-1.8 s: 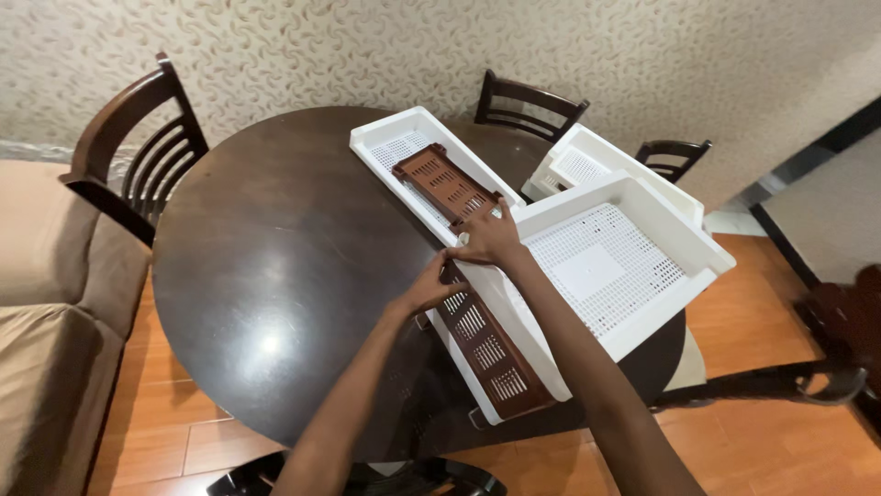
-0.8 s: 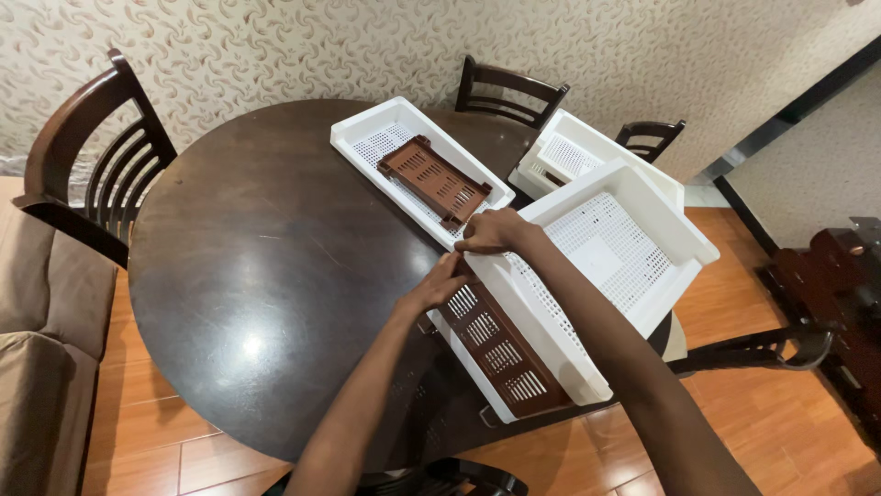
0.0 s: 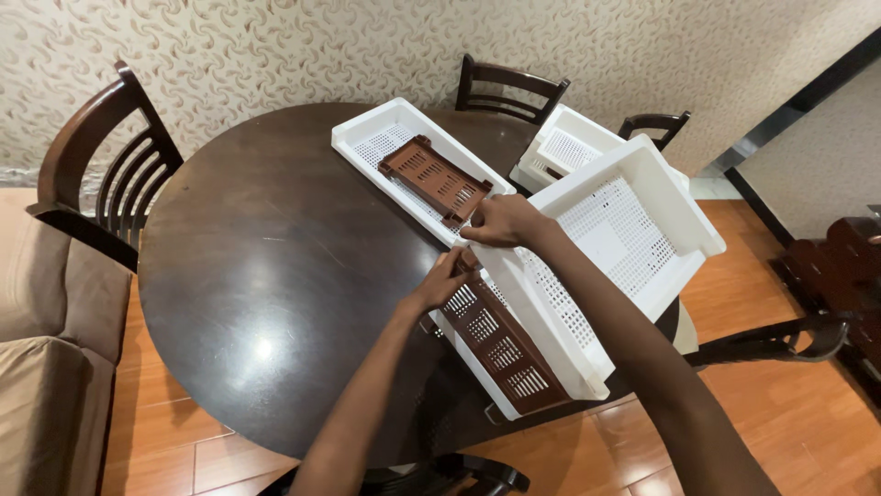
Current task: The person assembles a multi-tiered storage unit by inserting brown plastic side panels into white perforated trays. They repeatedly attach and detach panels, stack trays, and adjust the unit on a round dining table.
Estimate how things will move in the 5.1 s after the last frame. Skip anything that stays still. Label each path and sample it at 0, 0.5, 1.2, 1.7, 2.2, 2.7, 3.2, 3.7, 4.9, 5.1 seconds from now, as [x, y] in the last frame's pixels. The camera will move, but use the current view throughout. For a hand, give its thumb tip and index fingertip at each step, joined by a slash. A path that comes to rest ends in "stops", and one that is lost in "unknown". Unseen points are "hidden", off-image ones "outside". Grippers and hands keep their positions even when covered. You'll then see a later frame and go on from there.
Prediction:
white perforated tray: [599, 248] [599, 253] [595, 260] [595, 265] [590, 241] [575, 174] [522, 137] [463, 122] [427, 156] [427, 156]
brown slotted side panel: [496, 342] [506, 357] stops
left hand: [475, 274]/[469, 253] [489, 295]/[492, 300] [527, 313]/[498, 292] [526, 306]/[495, 288] [536, 295]/[491, 285] [471, 236]/[423, 246] [480, 202]/[463, 206] [432, 170]/[422, 176] [405, 233]/[384, 233] [379, 286]/[368, 289]
right hand: [466, 233]/[491, 233] [464, 231]/[481, 233] [611, 373]/[592, 360] [596, 360]/[589, 346] [597, 339]/[596, 321] [658, 286]/[634, 264] [626, 197]/[600, 189] [543, 156]/[537, 167] [496, 201]/[506, 191] [518, 269]/[520, 264]

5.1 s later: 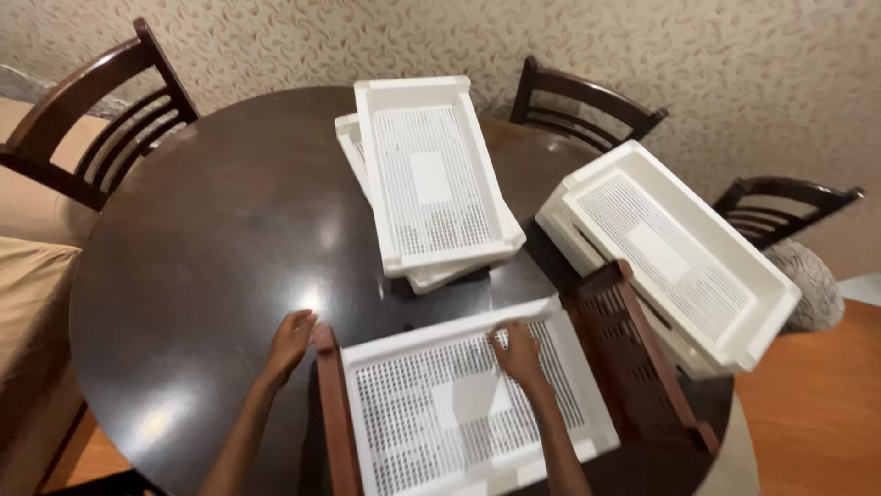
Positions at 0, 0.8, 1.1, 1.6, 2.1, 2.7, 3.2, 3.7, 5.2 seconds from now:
white perforated tray with brown feet: [469, 401] [482, 407] [462, 381] [440, 368] [438, 362] [438, 360] [436, 360] [437, 361] [456, 356]
brown slotted side panel: [336, 420] [371, 413] [339, 359] [320, 323] [315, 312] [323, 310] [321, 309] [326, 313] [356, 322]
left hand: [312, 315]/[310, 311] outside/[363, 451] [353, 455]/[336, 420] [320, 418]/[311, 384] [318, 411]/[309, 377] [319, 411]/[309, 376] [323, 415]/[307, 375] [324, 416]/[311, 378] [359, 434]/[355, 397]
right hand: [487, 338]/[496, 332] [436, 466]/[447, 488] [401, 422]/[403, 429] [276, 420]/[332, 366] [291, 393]/[298, 405] [296, 395]/[307, 393] [296, 393]/[304, 396] [297, 396]/[300, 403] [339, 429]/[352, 426]

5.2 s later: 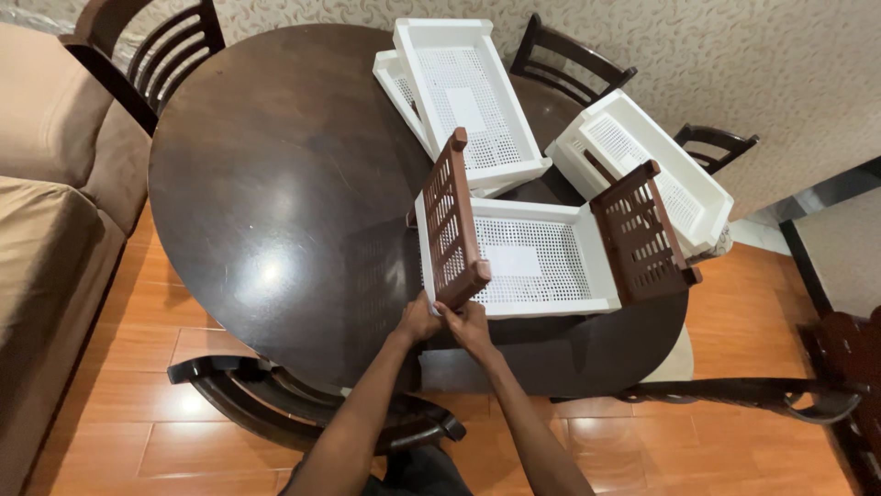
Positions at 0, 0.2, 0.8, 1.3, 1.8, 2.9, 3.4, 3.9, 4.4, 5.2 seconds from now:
brown slotted side panel: [452, 225] [460, 229] [468, 232] [464, 231] [462, 241] [492, 255] [497, 263] [502, 258] [522, 159] [469, 104]
left hand: [451, 316]/[436, 293] [452, 315]/[435, 295] [459, 319]/[440, 297] [464, 325]/[436, 283] [447, 343]/[445, 276] [431, 204]/[436, 193] [425, 205]/[434, 196] [420, 207]/[428, 201] [426, 235]/[415, 221] [421, 267]/[399, 251]
right hand: [438, 309]/[444, 310] [445, 301]/[447, 298] [453, 304]/[454, 302] [449, 307]/[452, 304] [518, 285]/[509, 265] [435, 199]/[464, 195] [436, 202]/[461, 193] [436, 197]/[469, 189] [513, 159]/[532, 148] [471, 135]/[467, 130]

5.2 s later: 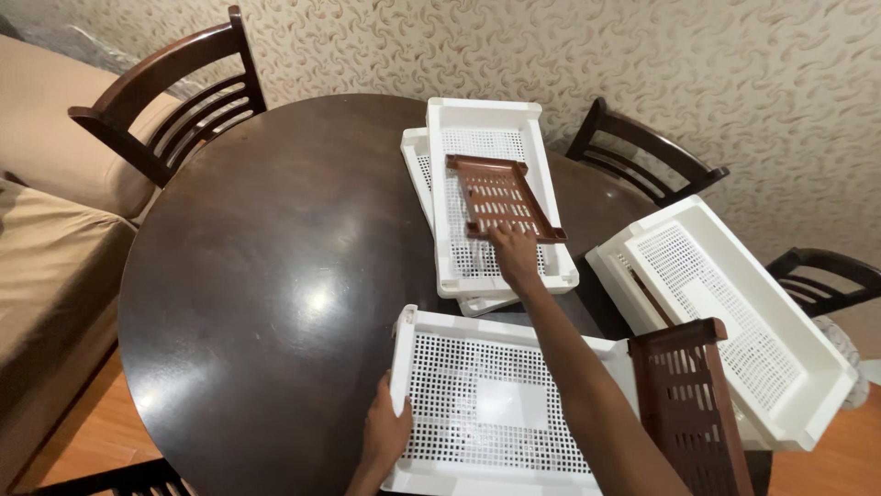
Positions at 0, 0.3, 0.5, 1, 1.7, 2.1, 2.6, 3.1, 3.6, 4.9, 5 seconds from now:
white perforated tray with brown feet: [511, 404] [517, 396] [516, 396] [482, 403] [508, 424] [497, 416] stops
brown slotted side panel: [688, 411] [688, 411] [688, 411] [688, 411] [682, 418] [671, 409] [671, 409] [655, 395] [670, 399] [658, 390] [658, 390]
left hand: [405, 397]/[385, 371] [410, 391]/[391, 364] [406, 392]/[387, 367] [371, 394]/[353, 370] outside/[593, 472] outside/[608, 485] outside/[617, 484] outside/[621, 486] outside/[615, 483] outside/[635, 482] outside/[611, 495]
right hand: [495, 239]/[491, 233] [488, 258]/[489, 260] [490, 256]/[489, 260] outside outside/[704, 490] outside/[663, 493] [666, 495]/outside [662, 493]/[660, 489] [675, 495]/[670, 492] outside outside

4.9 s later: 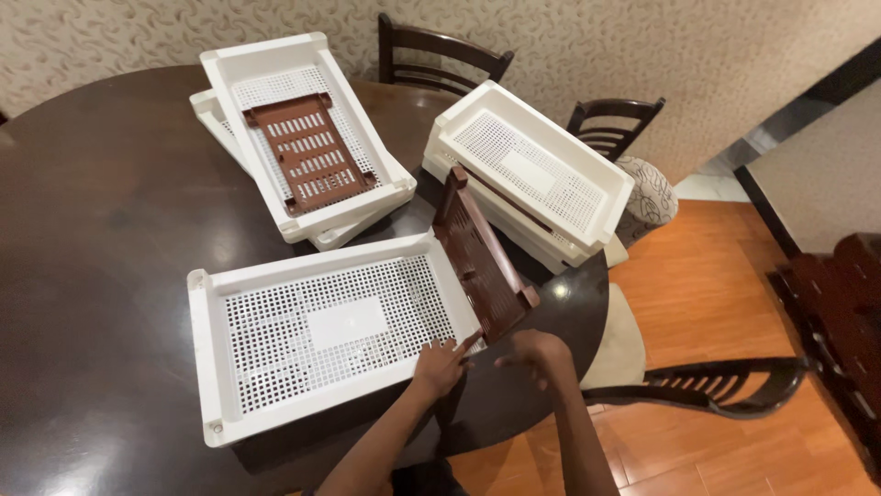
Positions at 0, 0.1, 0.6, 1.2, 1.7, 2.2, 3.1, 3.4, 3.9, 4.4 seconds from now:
white perforated tray with brown feet: [346, 324] [347, 324] [337, 320] [340, 331] [336, 325] [335, 331] [330, 330] [327, 333] [328, 327] [335, 321]
brown slotted side panel: [482, 258] [482, 258] [482, 258] [482, 258] [478, 264] [474, 274] [466, 287] [480, 276] [485, 262] [440, 266]
left hand: [470, 366]/[475, 331] [469, 367]/[462, 350] [450, 327]/[439, 314] [419, 245]/[416, 221] [431, 247]/[423, 221] [414, 247]/[420, 225] [413, 250]/[420, 229] [411, 249]/[419, 228] [428, 238]/[427, 234] [408, 253]/[402, 246]
right hand: [492, 360]/[503, 353] [463, 348]/[466, 345] [412, 221]/[410, 217] [478, 285]/[466, 291] [460, 172]/[439, 187] [427, 178]/[435, 203] [429, 195]/[437, 213] [450, 182]/[452, 202] [508, 154]/[498, 174] [506, 229]/[464, 242]

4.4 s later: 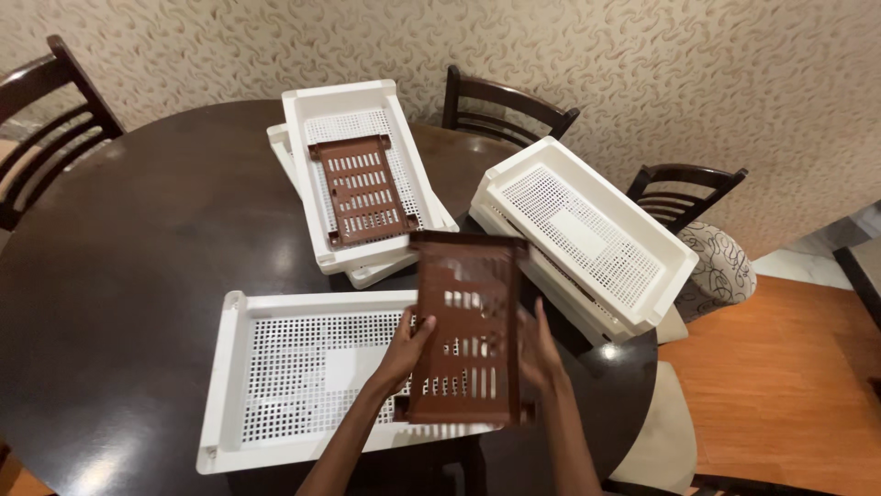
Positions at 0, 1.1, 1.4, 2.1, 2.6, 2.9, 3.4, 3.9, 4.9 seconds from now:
white perforated tray with brown feet: [358, 369] [358, 369] [358, 369] [358, 369] [371, 369] [364, 380] [360, 378] [356, 348] [359, 345]
brown slotted side panel: [465, 331] [391, 192] [371, 197] stops
left hand: [433, 316]/[430, 306] [182, 440]/[195, 424] [169, 477]/[175, 465] [209, 444]/[199, 428] [263, 471]/[240, 423] [235, 473]/[219, 433] [199, 414]/[210, 411] [214, 314]/[215, 338] [265, 406]/[230, 388]
right hand: [535, 304]/[492, 310] [403, 214]/[402, 209] [374, 205]/[368, 205] [403, 311]/[418, 299] [494, 410]/[495, 415] [513, 415]/[508, 420] [528, 368]/[534, 373] [513, 302]/[525, 326] [460, 386]/[479, 384]

